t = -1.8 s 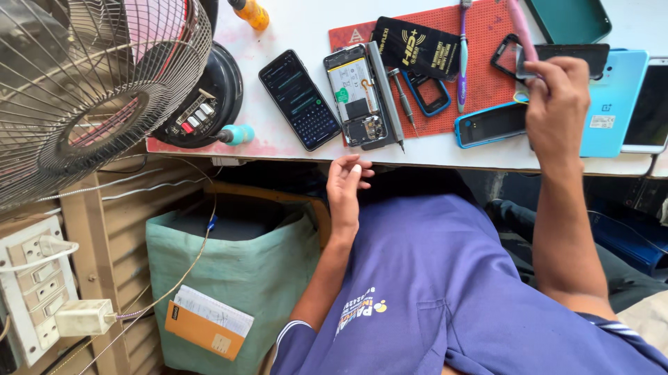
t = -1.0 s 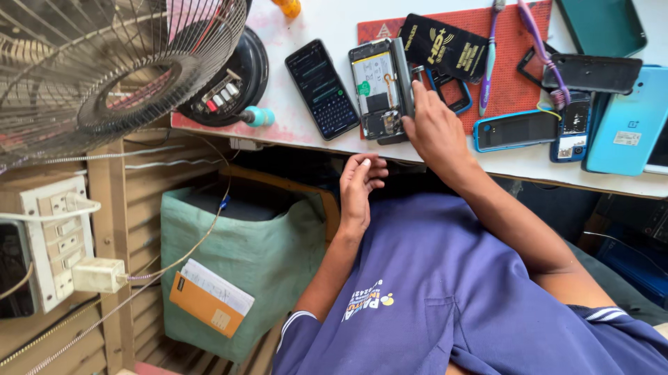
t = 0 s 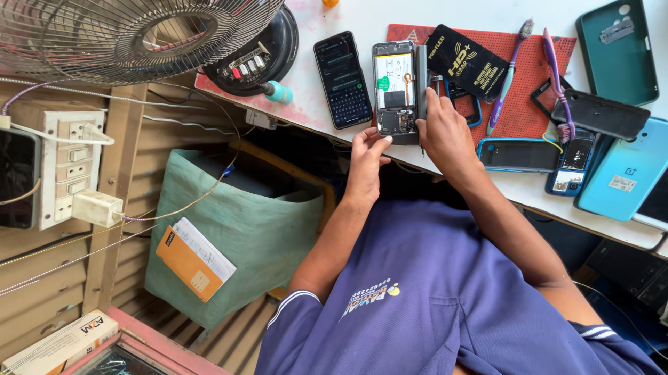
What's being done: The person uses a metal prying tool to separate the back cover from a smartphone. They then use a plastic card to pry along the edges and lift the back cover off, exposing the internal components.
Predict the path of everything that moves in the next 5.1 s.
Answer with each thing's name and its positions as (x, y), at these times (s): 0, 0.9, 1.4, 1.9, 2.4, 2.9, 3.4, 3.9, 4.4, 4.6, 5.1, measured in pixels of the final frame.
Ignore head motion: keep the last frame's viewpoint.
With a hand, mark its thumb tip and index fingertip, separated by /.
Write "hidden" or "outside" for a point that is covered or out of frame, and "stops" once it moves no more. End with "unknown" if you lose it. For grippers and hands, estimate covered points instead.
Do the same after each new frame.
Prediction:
opened smartphone with exposed battery: (395, 90) (369, 189) (370, 192) (377, 189) (377, 162) (338, 167) (337, 159) (350, 136) (348, 134) stops
grey pen-shaped electric screwdriver: (422, 92) (422, 92) (422, 92) (421, 97) (448, 91) (360, 61) (407, 81) (454, 155) (456, 163) (455, 164) (449, 162)
left hand: (388, 133)/(379, 125) (337, 155)/(344, 164) (354, 149)/(364, 141) (333, 155)/(378, 136) (369, 177)/(381, 144) (339, 184)/(337, 149) (345, 189)/(338, 143) (362, 187)/(351, 121) (351, 179)/(350, 118) stops
right hand: (419, 121)/(431, 89) (420, 183)/(405, 173) (425, 228)/(419, 215) (417, 128)/(433, 98) (447, 130)/(442, 106) (378, 75)/(379, 72) (417, 92)/(419, 74) (423, 171)/(446, 152) stops

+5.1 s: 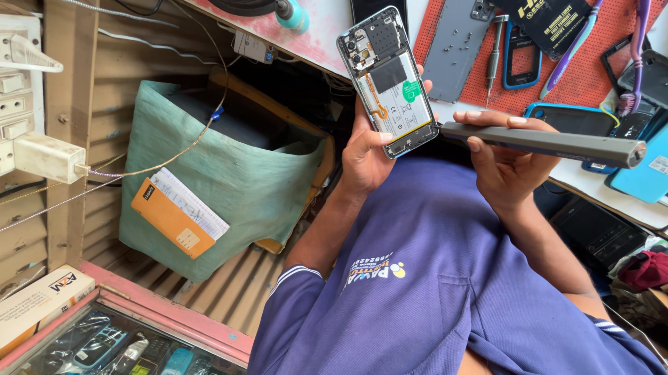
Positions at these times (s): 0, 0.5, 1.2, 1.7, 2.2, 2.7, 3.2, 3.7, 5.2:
opened smartphone with exposed battery: (387, 82) (389, 83) (390, 83) (389, 83) (391, 81) (396, 75) (410, 65) (424, 60) (425, 61)
grey pen-shaped electric screwdriver: (543, 143) (542, 143) (549, 135) (545, 146) (535, 151) (560, 145) (607, 129) (632, 159) (609, 164)
left hand: (389, 141)/(387, 62) (394, 144)/(384, 63) (395, 144)/(383, 63) (395, 144)/(383, 63) (396, 141)/(385, 56) (399, 131)/(393, 51) (408, 113)/(413, 39) (421, 112)/(436, 41) (424, 116)/(439, 44)
right hand: (472, 139)/(514, 123) (473, 139)/(516, 123) (489, 136)/(518, 118) (485, 141)/(517, 123) (480, 145)/(512, 127) (500, 139)/(534, 121) (523, 128)/(566, 111) (539, 148)/(588, 132) (526, 152)/(569, 138)

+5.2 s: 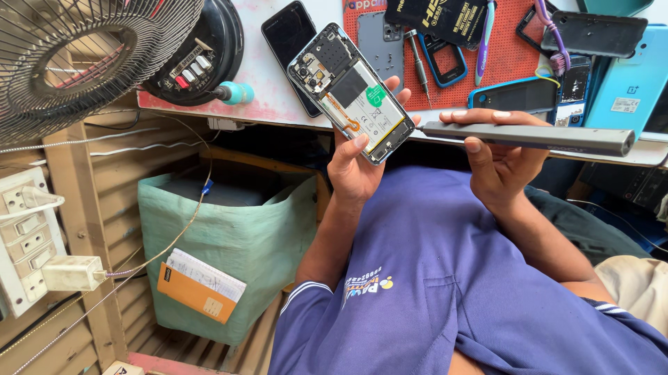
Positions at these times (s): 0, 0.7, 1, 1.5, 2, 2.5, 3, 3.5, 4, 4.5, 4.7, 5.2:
opened smartphone with exposed battery: (351, 94) (351, 93) (353, 99) (355, 98) (358, 103) (357, 103) (351, 100) (336, 98) (336, 90) (334, 83) (335, 82) (321, 104)
grey pen-shaped electric screwdriver: (527, 136) (514, 140) (511, 137) (518, 139) (532, 140) (529, 147) (520, 127) (498, 101) (502, 74) (417, 62) (409, 67) (449, 25)
left hand: (366, 140)/(361, 74) (372, 136)/(360, 73) (373, 117)/(363, 81) (374, 116)/(368, 81) (384, 124)/(369, 84) (383, 125)/(369, 84) (374, 119)/(360, 82) (360, 115)/(343, 82) (358, 105)/(333, 75) (356, 96)/(329, 69) (356, 96)/(331, 69) (338, 116)/(327, 88)
right hand: (471, 140)/(502, 117) (461, 140)/(489, 119) (458, 136)/(483, 116) (463, 137)/(490, 122) (476, 132)/(506, 119) (474, 138)/(503, 125) (467, 124)/(494, 108) (448, 107)/(471, 89) (451, 85)/(474, 71) (396, 97)/(411, 80) (395, 93)/(406, 81) (424, 66)/(431, 50)

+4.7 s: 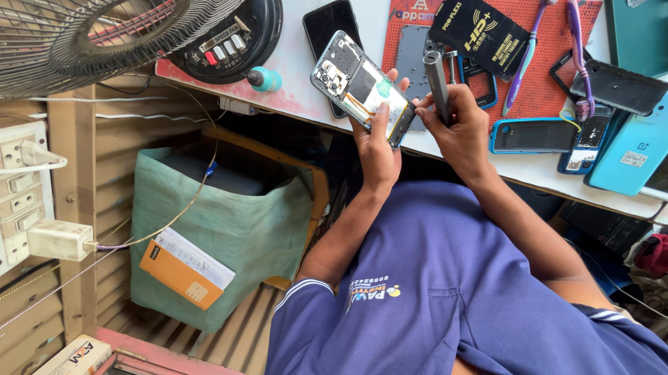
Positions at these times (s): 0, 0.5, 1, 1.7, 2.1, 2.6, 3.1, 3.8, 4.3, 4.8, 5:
opened smartphone with exposed battery: (364, 89) (346, 108) (320, 151) (311, 162) (311, 163) (336, 137) (349, 129) stops
grey pen-shaped electric screwdriver: (438, 87) (488, 56) (410, 48) (361, 86) (433, 55) (495, 83) (530, 145) (515, 166) stops
left hand: (383, 106)/(362, 75) (361, 122)/(354, 93) (333, 159)/(326, 134) (322, 169)/(316, 147) (334, 174)/(315, 146) (372, 166)/(348, 118) (393, 166)/(368, 113) stops
right hand: (419, 110)/(434, 100) (455, 90)/(466, 76) (404, 78)/(399, 65) (374, 105)/(359, 91) (416, 84)/(417, 54) (472, 109)/(481, 82) (474, 149)/(513, 125) (454, 163)/(490, 146) stops

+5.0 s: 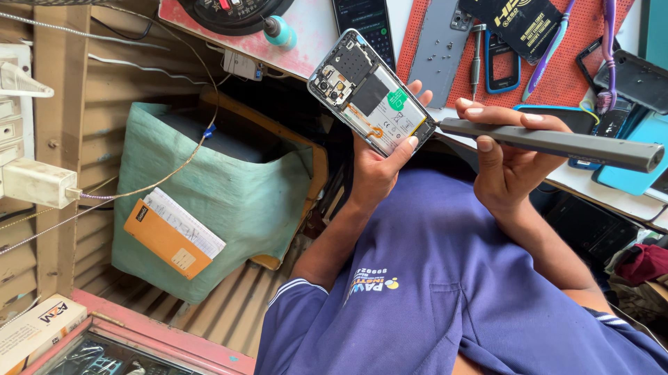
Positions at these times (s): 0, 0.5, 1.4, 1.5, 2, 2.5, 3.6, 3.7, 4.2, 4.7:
opened smartphone with exposed battery: (372, 95) (370, 95) (377, 50) (378, 50) (368, 58) (380, 59) stops
grey pen-shaped electric screwdriver: (550, 143) (554, 144) (460, 44) (460, 41) (461, 51) (535, 67) (533, 98) (533, 99) stops
left hand: (414, 143)/(394, 81) (412, 144)/(394, 83) (415, 94)/(391, 39) (417, 94)/(390, 38) (369, 73)/(375, 41) (358, 85)/(397, 49) stops
right hand: (480, 137)/(527, 117) (488, 138)/(540, 120) (430, 76)/(457, 58) (433, 73)/(457, 55) (437, 80)/(454, 63) (486, 78)/(513, 47) (477, 100)/(509, 80) (477, 101)/(508, 82) (476, 103)/(507, 80) (474, 108)/(506, 83)

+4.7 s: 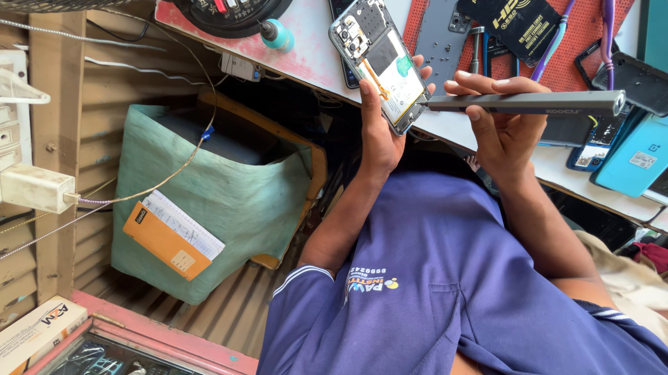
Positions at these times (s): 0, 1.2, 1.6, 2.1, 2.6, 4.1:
left hand: (359, 86)/(393, 50) (365, 77)/(398, 47) (365, 78)/(397, 46) (365, 80)/(393, 46) (367, 79)/(394, 47) (379, 76)/(393, 48)
right hand: (470, 109)/(502, 84) (471, 109)/(502, 87) (472, 104)/(506, 78) (466, 99)/(510, 80) (459, 105)/(501, 86) (459, 105)/(492, 95)

